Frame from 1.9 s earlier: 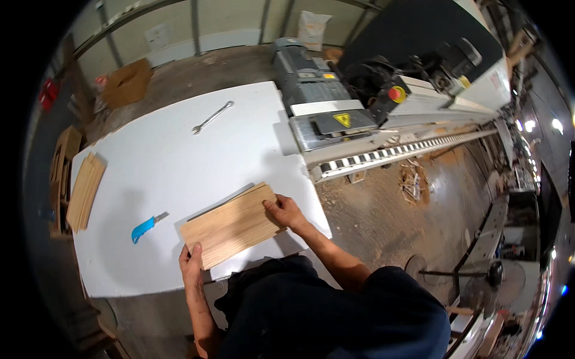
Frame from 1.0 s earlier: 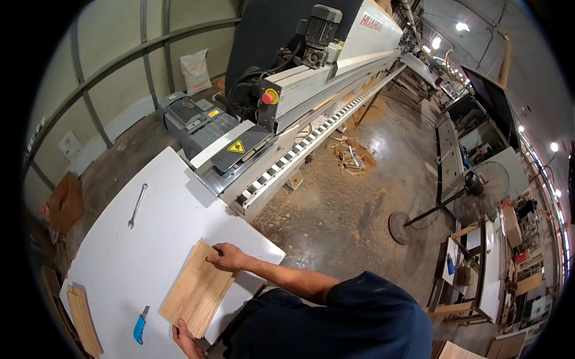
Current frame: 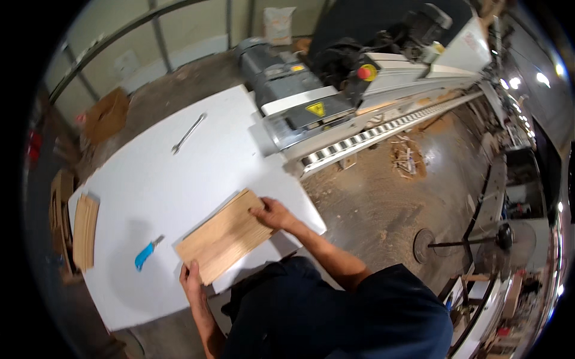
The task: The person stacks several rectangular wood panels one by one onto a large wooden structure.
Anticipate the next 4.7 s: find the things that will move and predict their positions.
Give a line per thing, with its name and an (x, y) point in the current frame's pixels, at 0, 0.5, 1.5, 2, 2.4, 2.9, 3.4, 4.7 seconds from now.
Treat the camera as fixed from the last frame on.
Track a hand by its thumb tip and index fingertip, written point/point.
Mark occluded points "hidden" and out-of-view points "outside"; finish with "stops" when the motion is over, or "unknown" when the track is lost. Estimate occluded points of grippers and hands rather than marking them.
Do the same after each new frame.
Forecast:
stack of wood panels: (225, 237) (227, 238) (232, 231) (204, 254) (218, 235) (226, 216) (227, 219) (231, 236)
light wood panel: (377, 106) (377, 106) (299, 122) (229, 220) hidden hidden hidden hidden
left hand: (194, 262)/(192, 256) (198, 263)/(195, 257) (200, 258)/(198, 252) (225, 234)/(217, 231) (208, 244)/(192, 244) (212, 237)/(204, 241) (212, 237)/(207, 241) (203, 255)/(201, 255)
right hand: (251, 211)/(256, 206) (255, 208)/(258, 204) (288, 138)/(279, 145) (240, 246)/(238, 244) (247, 208)/(233, 200) (266, 182)/(273, 187) (266, 188)/(277, 194) (265, 197)/(269, 196)

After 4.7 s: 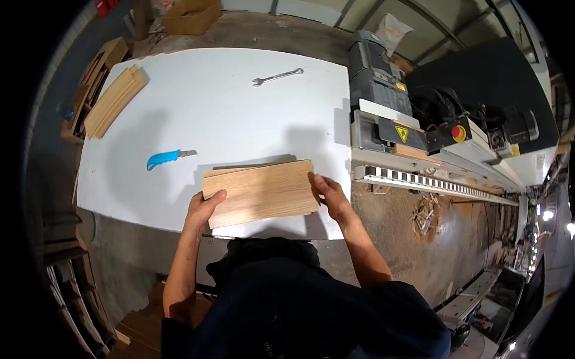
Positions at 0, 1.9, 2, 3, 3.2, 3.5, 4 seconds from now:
left hand: (225, 194)/(219, 192) (219, 193)/(211, 186) (218, 193)/(210, 186) (202, 199)/(200, 191) stops
right hand: (316, 177)/(315, 178) (314, 196)/(320, 182) (313, 196)/(319, 182) (309, 171)/(306, 171) (311, 166)/(306, 168) (307, 163)/(304, 167) (305, 160)/(302, 164)

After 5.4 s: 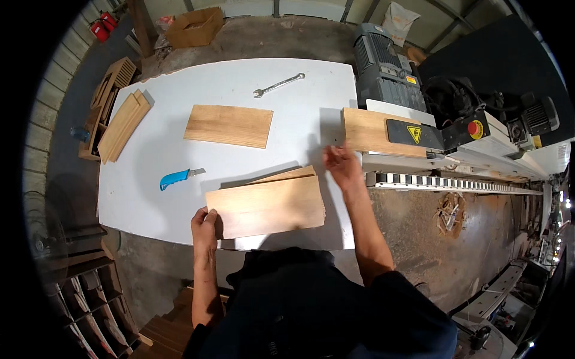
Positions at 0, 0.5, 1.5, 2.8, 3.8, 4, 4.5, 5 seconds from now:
stack of wood panels: (266, 205) (234, 211) (264, 208) (266, 206) stops
light wood panel: (373, 131) (333, 161) (263, 214) hidden hidden hidden hidden hidden
left hand: (213, 211)/(211, 208) (277, 193)/(276, 180) (211, 215)/(212, 202) (229, 216)/(228, 212) (231, 216)/(229, 208) (229, 217)/(226, 208) (227, 218)/(225, 209) (223, 220)/(221, 210)
right hand: (346, 139)/(334, 143) (311, 185)/(308, 180) (325, 185)/(326, 175) (316, 198)/(317, 191) (316, 190)/(314, 198) (320, 191)/(316, 193) (342, 176)/(336, 177) (379, 140)/(362, 142)

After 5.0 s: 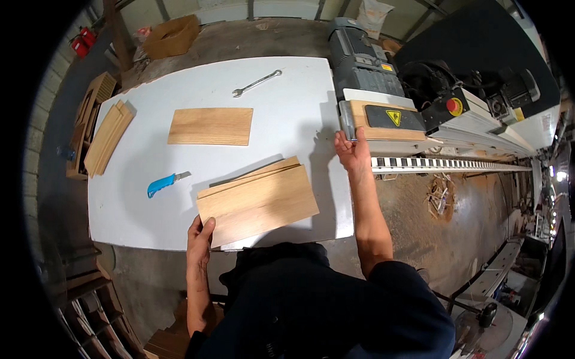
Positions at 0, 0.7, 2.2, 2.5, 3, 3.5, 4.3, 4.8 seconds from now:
stack of wood panels: (258, 203) (262, 203) (257, 201) (256, 201) (257, 186) (260, 194) (261, 195) (261, 190)
light wood panel: (382, 127) (339, 169) (258, 206) hidden hidden hidden hidden hidden
left hand: (213, 220)/(210, 211) (248, 209)/(247, 194) (217, 210)/(210, 203) (218, 205)/(215, 204) (227, 222)/(203, 192) (200, 225)/(195, 190) (227, 223)/(198, 186) (268, 227)/(245, 180)
right hand: (362, 129)/(345, 132) (323, 197)/(320, 196) (305, 192)/(314, 183) (288, 186)/(293, 180) (299, 205)/(312, 160) (322, 197)/(322, 158) (338, 177)/(320, 160) (320, 192)/(318, 179)

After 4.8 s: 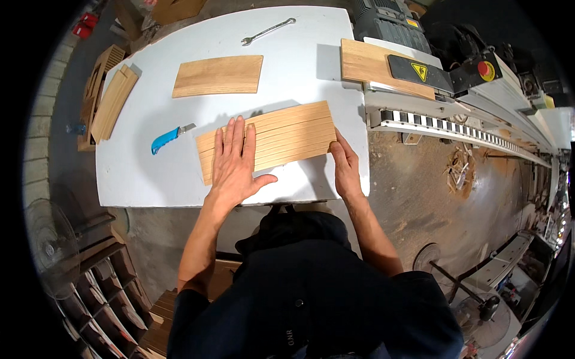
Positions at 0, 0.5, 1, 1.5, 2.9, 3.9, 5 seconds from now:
stack of wood panels: (268, 140) (266, 141) (265, 142) (265, 141) (267, 143) (267, 147) (266, 151)
light wood panel: (377, 66) (377, 66) (377, 66) (377, 66) (377, 66) (293, 75) hidden
right hand: (334, 143)/(333, 130) (336, 141)/(334, 132) (331, 134)/(330, 129) (330, 135)/(329, 129) (327, 114)/(324, 110) (304, 104)/(309, 61) (276, 116)/(274, 115)

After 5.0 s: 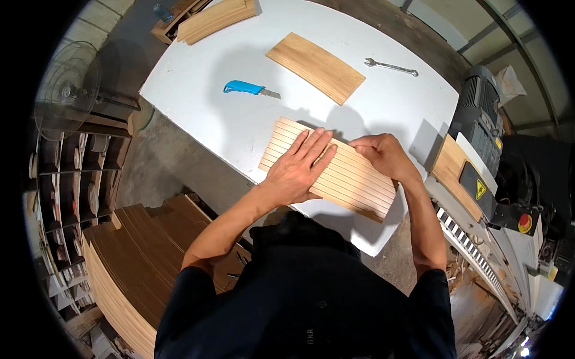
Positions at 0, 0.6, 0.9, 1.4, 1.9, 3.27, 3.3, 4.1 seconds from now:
stack of wood panels: (330, 170) (335, 169) (332, 165) (331, 162) (329, 160) (267, 219) (261, 225) (158, 195)
right hand: (358, 148)/(355, 145) (415, 196)/(404, 163) (414, 203)/(402, 168) (418, 201)/(401, 167) (417, 224)/(405, 176) (356, 199)/(352, 184) (343, 198)/(339, 184) (155, 154)/(174, 145)

